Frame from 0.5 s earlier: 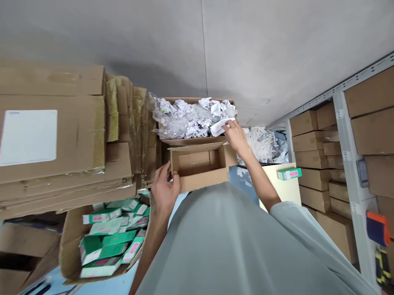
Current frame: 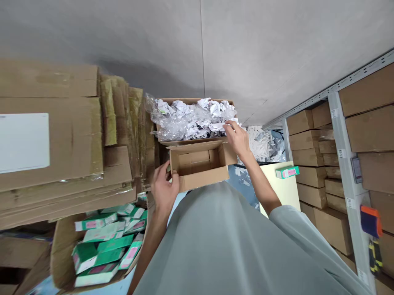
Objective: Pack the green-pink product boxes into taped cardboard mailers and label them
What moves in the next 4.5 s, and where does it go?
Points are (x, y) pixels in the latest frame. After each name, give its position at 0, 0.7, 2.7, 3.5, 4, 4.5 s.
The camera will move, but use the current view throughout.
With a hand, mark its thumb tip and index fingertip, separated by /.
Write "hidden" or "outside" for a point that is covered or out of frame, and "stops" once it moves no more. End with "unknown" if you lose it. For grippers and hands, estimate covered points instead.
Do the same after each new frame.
small brown cardboard mailer box: (199, 164) (201, 165) (195, 166) (199, 166) (219, 178) (273, 210)
folded white paper scrap: (219, 128) (202, 161) (207, 160) (210, 160) (232, 173) (281, 211)
crumpled clear plastic wrap: hidden hidden (194, 163) (199, 163) (222, 172) (275, 203)
crumpled white paper scrap: hidden (232, 132) (231, 130) (212, 134) (206, 170) (270, 194)
left hand: (174, 172)/(171, 160) (173, 172)/(171, 160) (167, 175)/(163, 163) (171, 176)/(168, 163) (192, 177)/(193, 165) (262, 196)/(267, 188)
right hand: (227, 129)/(221, 126) (211, 160)/(206, 157) (228, 129)/(230, 124) (222, 140)/(216, 132) (248, 181)/(250, 175) (291, 230)/(290, 224)

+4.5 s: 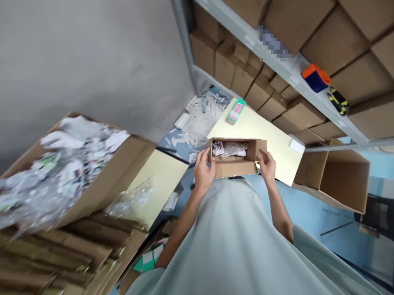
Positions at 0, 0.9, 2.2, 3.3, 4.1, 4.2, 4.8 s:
small brown cardboard mailer box: (235, 156) (261, 142) (268, 136) (263, 141) (241, 139) (228, 145) (150, 192)
green-pink product box: (236, 111) (236, 111) (267, 140) (263, 139) (242, 140) (228, 146) (152, 193)
folded white paper scrap: (241, 150) (269, 142) hidden hidden hidden hidden hidden
crumpled clear plastic wrap: (231, 150) (263, 139) hidden hidden hidden hidden hidden
crumpled white paper scrap: (218, 148) (258, 134) hidden hidden hidden hidden hidden
left hand: (212, 158)/(211, 147) (249, 135)/(246, 128) (257, 137)/(267, 130) (252, 135)/(252, 125) (221, 141)/(215, 140) (205, 151)/(200, 149) (134, 218)/(131, 217)
right hand: (259, 155)/(260, 150) (280, 151)/(277, 149) (279, 147)/(282, 135) (279, 149)/(280, 145) (264, 138)/(262, 140) (251, 140)/(251, 141) (166, 167)/(171, 167)

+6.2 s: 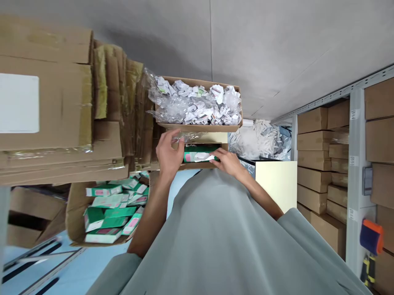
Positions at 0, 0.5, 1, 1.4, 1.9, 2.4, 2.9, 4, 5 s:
small brown cardboard mailer box: (200, 156) (200, 156) (200, 156) (200, 156) (199, 156) (220, 170) (276, 210) (288, 220) (285, 213)
green-pink product box: (198, 156) (198, 156) (198, 156) (198, 156) (199, 156) (220, 169) (277, 211) (298, 226) (298, 226)
crumpled white paper scrap: (207, 157) (201, 158) (201, 158) (202, 159) (203, 159) (222, 174) (272, 211) (280, 219) hidden
small crumpled white paper wad: hidden (211, 114) (207, 114) (202, 156) (198, 149) (221, 160) (279, 201) (288, 215) hidden
left hand: (183, 138)/(181, 129) (176, 144)/(175, 136) (173, 142)/(174, 133) (165, 155)/(163, 147) (174, 160)/(172, 157) (196, 166)/(195, 166) (264, 192)/(261, 190) (278, 213)/(282, 207) (282, 198)/(281, 197)
right hand: (213, 159)/(208, 154) (208, 126)/(207, 120) (207, 117)/(205, 110) (204, 159)/(202, 152) (224, 158)/(227, 156) (244, 182)/(242, 184) (283, 229)/(276, 227) (279, 227)/(282, 223) (282, 226)/(281, 221)

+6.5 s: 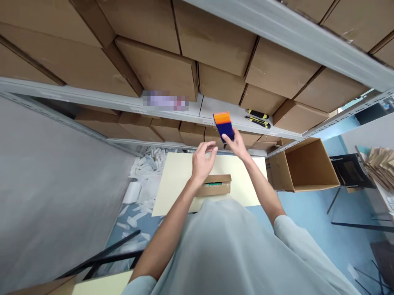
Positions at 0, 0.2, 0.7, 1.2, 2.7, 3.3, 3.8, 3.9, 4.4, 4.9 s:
orange and blue tape dispenser: (224, 127) (223, 150) (211, 180) (210, 188) (213, 182) (213, 184) (237, 183) (249, 182) (250, 183) (245, 170)
left hand: (216, 147)/(216, 144) (216, 164)/(215, 162) (193, 179)/(195, 171) (198, 185)/(198, 187) (193, 185)/(191, 187) (197, 185)/(196, 185) (198, 186)/(197, 185) (199, 186)/(197, 185) (199, 187)/(197, 185) (206, 178)/(204, 172)
right hand: (221, 132)/(224, 128) (218, 160)/(219, 154) (211, 193)/(214, 180) (214, 203)/(216, 189) (216, 189)/(222, 185) (216, 189)/(222, 186) (235, 191)/(243, 189) (246, 189)/(253, 188) (246, 189)/(251, 189) (244, 175)/(247, 174)

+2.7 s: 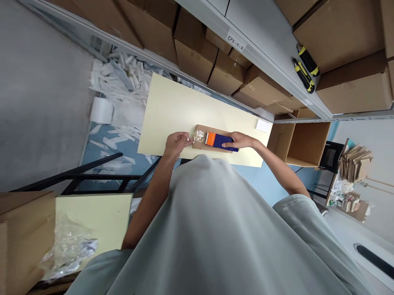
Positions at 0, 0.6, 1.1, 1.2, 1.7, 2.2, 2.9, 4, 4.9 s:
orange and blue tape dispenser: (220, 141) (220, 143) (250, 152) (264, 155) (256, 151) (257, 138) (283, 27) (283, 45) (283, 45)
left hand: (189, 134)/(187, 135) (194, 135)/(192, 134) (195, 136)/(194, 134) (196, 136)/(194, 134) (196, 136)/(193, 134) (210, 131)/(206, 123) (261, 79)/(269, 65) (204, 136)/(199, 137) (197, 141)/(195, 134)
right hand: (221, 148)/(228, 146) (220, 148)/(227, 147) (243, 158)/(249, 157) (255, 159)/(259, 159) (248, 155)/(253, 157) (252, 142)/(253, 140) (271, 45)/(271, 37) unknown

